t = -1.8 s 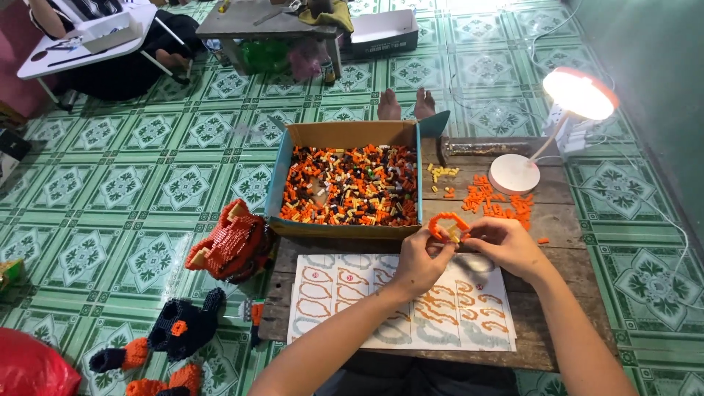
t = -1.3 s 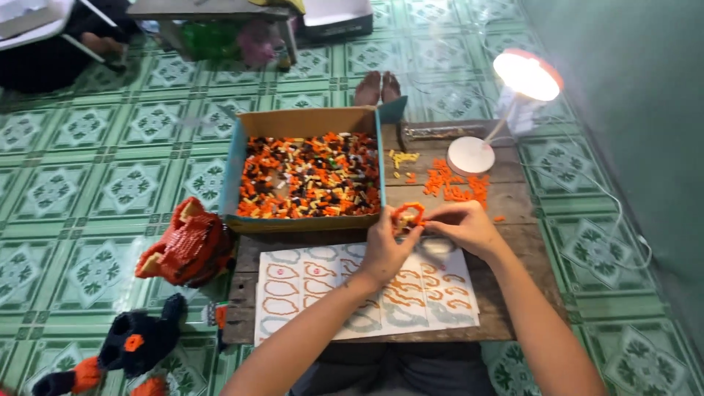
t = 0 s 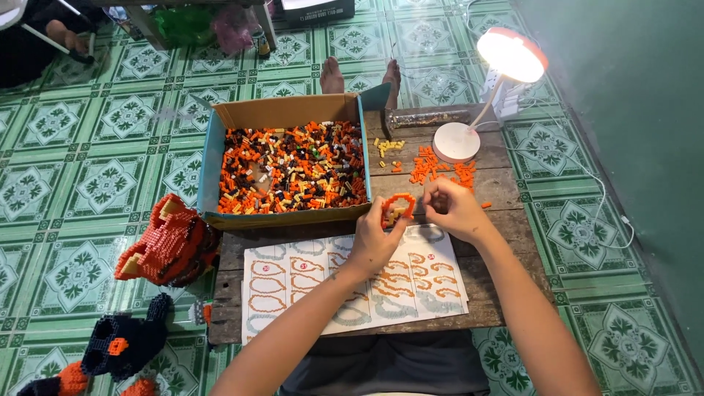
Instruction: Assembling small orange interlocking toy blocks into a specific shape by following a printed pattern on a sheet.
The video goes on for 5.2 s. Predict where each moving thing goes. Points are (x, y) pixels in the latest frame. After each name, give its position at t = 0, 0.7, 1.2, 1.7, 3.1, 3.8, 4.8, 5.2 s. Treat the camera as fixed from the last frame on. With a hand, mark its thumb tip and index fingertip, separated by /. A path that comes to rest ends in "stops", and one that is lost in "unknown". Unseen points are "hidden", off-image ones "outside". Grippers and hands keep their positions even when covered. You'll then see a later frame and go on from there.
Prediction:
left hand: (408, 220)/(390, 221) (413, 220)/(392, 222) (410, 220)/(386, 222) (393, 206)/(400, 217) (415, 220)/(405, 215) (408, 220)/(403, 210) stops
right hand: (422, 208)/(428, 202) (411, 216)/(409, 209) (410, 220)/(408, 211) (423, 203)/(419, 196) (416, 224)/(417, 225) (411, 220)/(414, 211) (416, 216)/(415, 212) (413, 217)/(414, 218)

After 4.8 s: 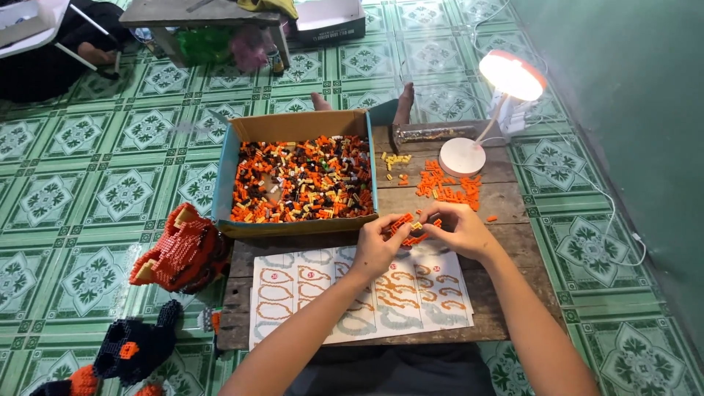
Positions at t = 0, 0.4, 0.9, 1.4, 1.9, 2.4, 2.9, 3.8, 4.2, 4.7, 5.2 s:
orange ring-shaped block assembly: (408, 230) (406, 231) (408, 227) (408, 230) (415, 231) (416, 236) (415, 233) (418, 237) stops
left hand: (410, 225)/(408, 218) (413, 228)/(406, 222) (410, 224)/(410, 216) (409, 226)/(410, 219) (412, 227)/(416, 218) (410, 229)/(414, 222) (412, 227)/(414, 220) (413, 229)/(417, 222) (416, 230)/(419, 226) (414, 228)/(421, 232) (410, 230)/(416, 236)
right hand: (422, 227)/(421, 223) (419, 228)/(420, 229) (422, 221)/(422, 204) (418, 225)/(417, 223) (416, 228)/(418, 236) (420, 235)/(417, 239) (418, 221)/(416, 227) (417, 224)/(420, 225) (421, 221)/(421, 223) (419, 228)/(419, 226) (422, 224)/(422, 220)

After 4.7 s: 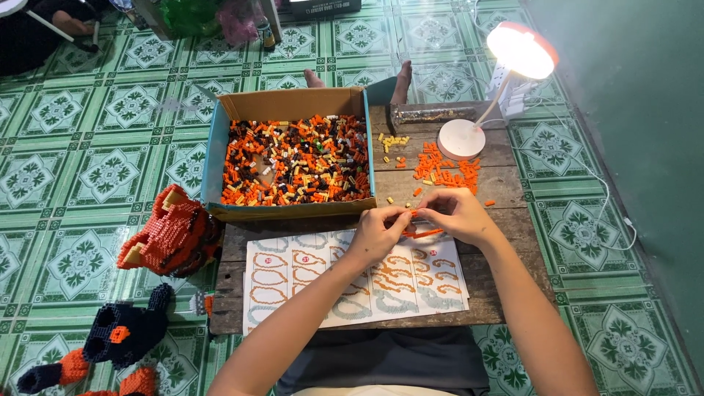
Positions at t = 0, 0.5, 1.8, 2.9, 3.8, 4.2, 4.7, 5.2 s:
orange ring-shaped block assembly: (416, 227) (416, 227) (421, 250) (421, 250) (421, 250) (421, 246) (411, 228) (413, 231)
left hand: (411, 213)/(418, 217) (406, 214)/(412, 221) (409, 216)/(409, 215) (407, 213)/(407, 212) (408, 214)/(408, 211) (418, 241)/(409, 232) (409, 218)/(412, 213) (411, 218)/(412, 217)
right hand: (416, 213)/(416, 210) (419, 209)/(419, 204) (414, 214)/(411, 212) (410, 213)/(414, 211) (412, 214)/(411, 205) (432, 194)/(426, 184) (419, 211)/(419, 224) (419, 215)/(421, 227)

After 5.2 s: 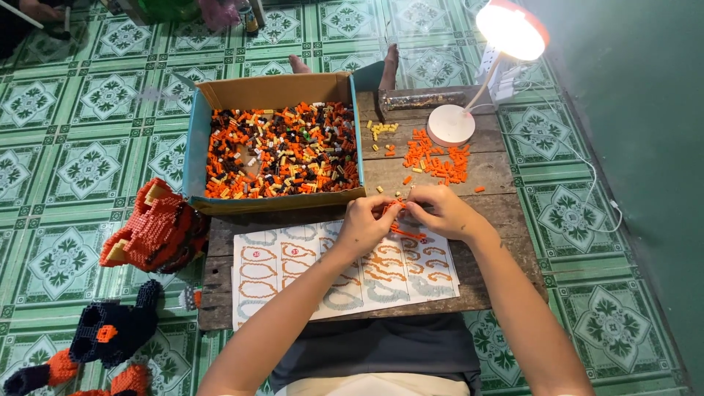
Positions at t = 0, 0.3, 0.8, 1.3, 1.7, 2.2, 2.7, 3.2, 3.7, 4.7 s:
right hand: (408, 203)/(411, 215) (416, 184)/(426, 191) (404, 197)/(406, 207) (411, 185)/(423, 197) (401, 196)/(410, 209) (399, 193)/(414, 209) (404, 191)/(415, 206) (408, 186)/(417, 205) (405, 189)/(415, 201) (404, 193)/(415, 213)

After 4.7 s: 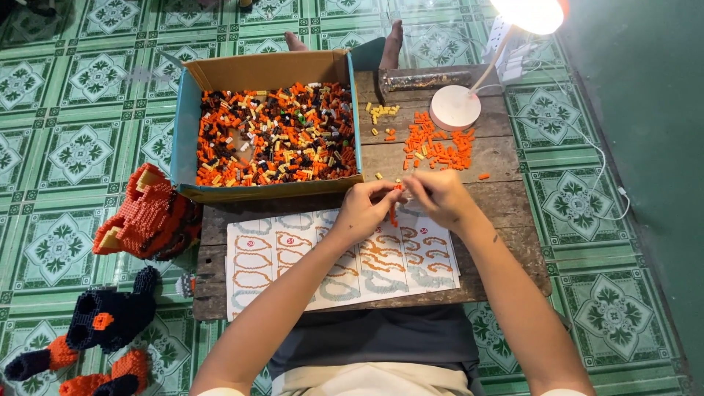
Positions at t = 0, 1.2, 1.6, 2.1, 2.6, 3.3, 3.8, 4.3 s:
orange ring-shaped block assembly: (395, 204) (395, 202) (398, 200) (399, 197) (398, 193) (400, 191) stops

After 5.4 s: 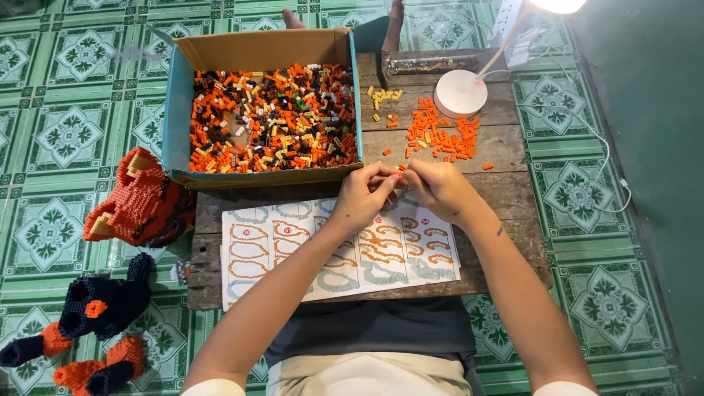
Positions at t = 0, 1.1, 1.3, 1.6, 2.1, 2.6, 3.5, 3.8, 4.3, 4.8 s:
orange ring-shaped block assembly: (399, 176) (397, 176) (397, 180) (402, 183) (404, 186) (407, 177) (361, 255) (356, 265) (358, 251) (366, 242)
left hand: (397, 177)/(402, 175) (401, 182)/(399, 177) (401, 186)/(399, 182) (403, 187)/(400, 186) (406, 192)/(403, 185) (408, 182)/(406, 181) (359, 260)/(359, 252) (354, 267)/(354, 263) (360, 257)/(358, 254) (364, 246)/(367, 239)
right hand: (403, 171)/(413, 186) (405, 177)/(400, 173) (408, 179)/(402, 174) (412, 182)/(407, 178) (419, 163)/(415, 155) (413, 166)/(406, 157) (418, 163)/(412, 157) (420, 162)/(417, 155) (404, 156)/(392, 149) (408, 150)/(405, 147)

